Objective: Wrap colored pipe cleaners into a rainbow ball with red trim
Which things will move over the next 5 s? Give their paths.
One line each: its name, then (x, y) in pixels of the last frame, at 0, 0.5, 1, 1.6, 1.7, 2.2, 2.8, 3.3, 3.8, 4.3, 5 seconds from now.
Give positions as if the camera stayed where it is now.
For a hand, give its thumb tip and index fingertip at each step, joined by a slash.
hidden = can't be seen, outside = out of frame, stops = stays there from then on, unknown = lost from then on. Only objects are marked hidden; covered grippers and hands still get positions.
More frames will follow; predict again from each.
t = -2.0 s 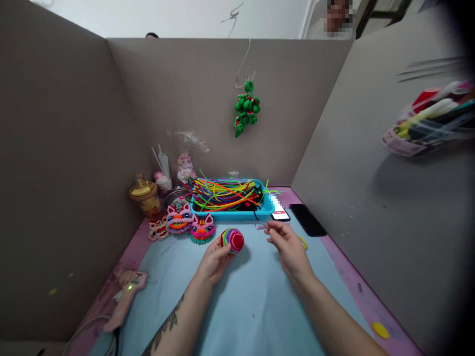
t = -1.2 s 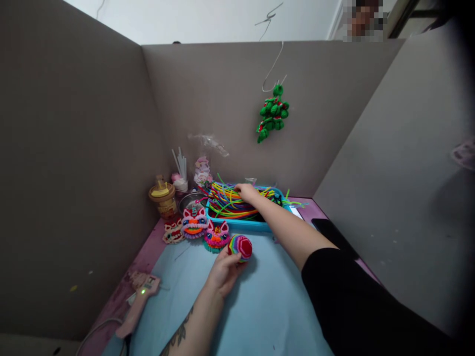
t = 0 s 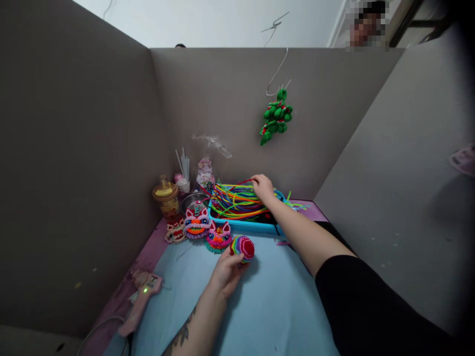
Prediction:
rainbow pipe cleaner ball: (243, 248) (242, 249) (243, 245) (237, 240) (246, 244) (260, 252) (255, 252) (254, 253) (256, 253) (256, 255) (261, 255)
red pipe cleaner: (245, 182) (271, 175) (285, 227) (284, 254) (285, 263) (284, 267) (276, 271) (274, 269) (275, 269) (276, 268) (280, 269)
left hand: (246, 255)/(242, 242) (245, 253)/(241, 243) (240, 248)/(237, 240) (240, 245)/(239, 245) (249, 251)/(248, 250) (256, 257)/(251, 246) (263, 264)/(250, 246) (264, 267)/(255, 252) (254, 256)/(254, 253) (253, 258)/(253, 252) (262, 263)/(258, 256)
right hand: (254, 180)/(250, 180) (278, 176)/(274, 174) (295, 231)/(287, 228) (293, 257)/(288, 243) (287, 262)/(281, 245) (288, 271)/(280, 262) (277, 272)/(271, 270) (275, 270)/(270, 270) (276, 270)/(270, 270) stops

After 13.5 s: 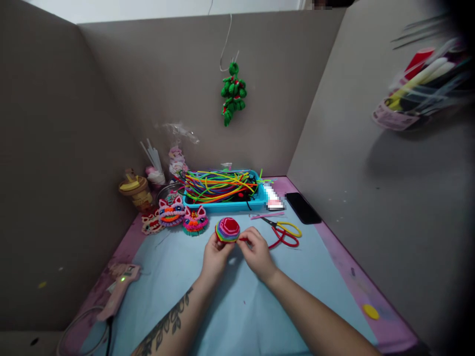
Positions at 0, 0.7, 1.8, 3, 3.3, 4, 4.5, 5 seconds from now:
rainbow pipe cleaner ball: (228, 230) (228, 230) (225, 230) (229, 230) (226, 227) (229, 227) (230, 229) (220, 222)
red pipe cleaner: (244, 240) (245, 240) (242, 239) (244, 240) (244, 238) (249, 236) (252, 236) (254, 238)
left hand: (236, 241)/(230, 230) (237, 241)/(229, 230) (233, 237)/(227, 229) (235, 240)/(227, 234) (230, 236)/(224, 229) (228, 233)/(224, 226) (228, 235)/(226, 225) (221, 232)/(219, 231)

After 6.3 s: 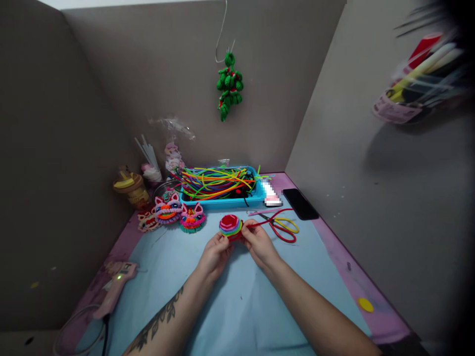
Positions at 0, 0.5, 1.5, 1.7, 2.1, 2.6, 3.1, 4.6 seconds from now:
rainbow pipe cleaner ball: (230, 227) (238, 231) (229, 233) (232, 234) (234, 237) stops
red pipe cleaner: (261, 223) (258, 209) (211, 199) (209, 202) (206, 213) (205, 218) (205, 223) (206, 226)
left hand: (231, 237)/(231, 229) (232, 237)/(224, 223) (233, 240)/(227, 224) (234, 241)/(227, 226) (231, 238)/(229, 233) (231, 241)/(236, 238) (234, 244)/(238, 240) (230, 237)/(233, 236)
right hand: (242, 227)/(246, 229) (244, 225)/(247, 225) (237, 240)/(237, 229) (241, 236)/(241, 227) (241, 236)/(241, 226) (240, 241)/(243, 230) stops

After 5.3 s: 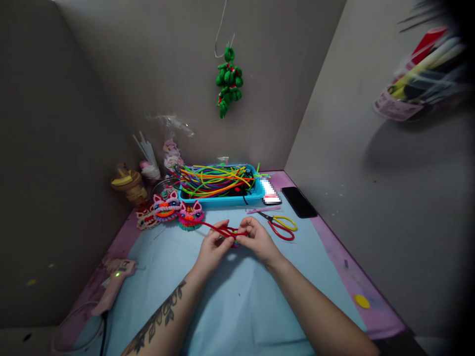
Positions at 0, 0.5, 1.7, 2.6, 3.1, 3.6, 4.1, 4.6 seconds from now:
rainbow pipe cleaner ball: (232, 237) (232, 236) (238, 231) (238, 258) (230, 243) (222, 228) (218, 228) (208, 224)
red pipe cleaner: (203, 223) (196, 229) (206, 221) (204, 313) (226, 270) (244, 235) (241, 237) (242, 226)
left hand: (233, 238)/(234, 235) (235, 241)/(231, 238) (218, 232)/(220, 222) (239, 251)/(239, 236) unknown
right hand: (235, 237)/(241, 227) (235, 238)/(241, 228) (243, 231)/(249, 225) (247, 259)/(243, 245) (234, 242)/(233, 223) (242, 235)/(238, 234) (237, 238)/(233, 232) (252, 223)/(246, 223)

